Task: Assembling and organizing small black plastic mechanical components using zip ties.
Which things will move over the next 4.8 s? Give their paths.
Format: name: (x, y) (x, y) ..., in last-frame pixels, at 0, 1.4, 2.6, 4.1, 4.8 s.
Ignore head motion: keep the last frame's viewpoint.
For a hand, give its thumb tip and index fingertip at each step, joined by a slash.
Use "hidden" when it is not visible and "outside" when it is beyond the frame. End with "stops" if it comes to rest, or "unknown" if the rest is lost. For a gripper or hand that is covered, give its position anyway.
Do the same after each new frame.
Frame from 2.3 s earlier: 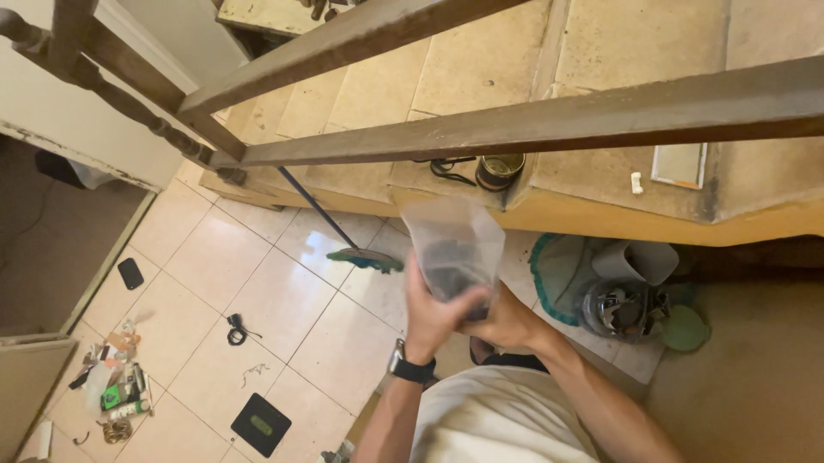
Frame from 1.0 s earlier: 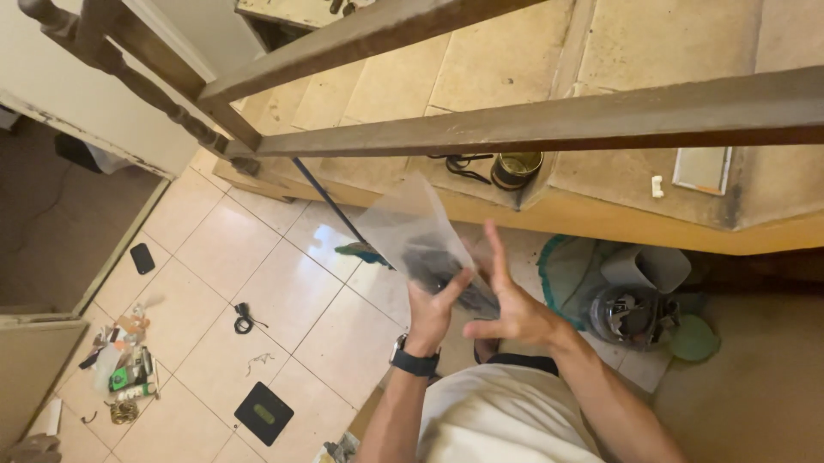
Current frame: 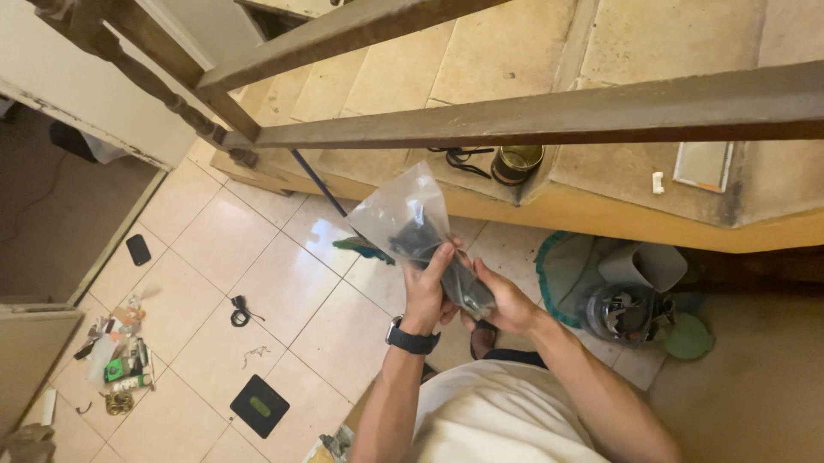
clear plastic bag of black zip ties: (420, 239) (407, 231) (410, 224) (491, 271) (482, 285)
left hand: (447, 245)/(454, 242) (423, 235)/(422, 212) (415, 236)/(403, 203) (483, 291)/(477, 232) (407, 251)/(445, 247)
right hand: (485, 260)/(447, 282) (487, 299)/(492, 257) (476, 311)/(473, 271) (492, 248)/(471, 245) (509, 326)/(488, 275)

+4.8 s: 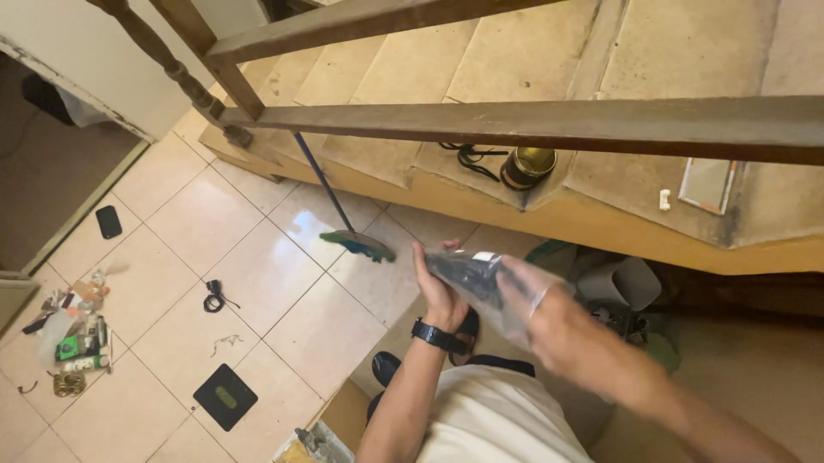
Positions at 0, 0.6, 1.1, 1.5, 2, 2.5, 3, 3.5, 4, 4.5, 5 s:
clear plastic bag of black zip ties: (489, 286) (466, 284) (451, 272) (453, 270) (449, 273) (461, 293) (462, 299) (456, 288) (446, 285) (452, 283) (453, 276)
left hand: (413, 245)/(450, 246) (393, 239)/(432, 210) (384, 235)/(417, 210) (392, 234)/(420, 212) (403, 238)/(431, 213) (417, 270)/(419, 209) (417, 283)/(435, 216) (422, 279)/(420, 220) (415, 282)/(419, 236) (419, 271)/(432, 244) (413, 254)/(440, 244)
right hand: (518, 328)/(505, 274) (481, 320)/(462, 283) (451, 297)/(433, 269) (445, 295)/(437, 259) (433, 289)/(430, 235) (442, 316)/(439, 261) (446, 323)/(436, 266) (443, 322)/(430, 284) (434, 308)/(436, 245) (439, 301)/(442, 240) (444, 294)/(433, 255)

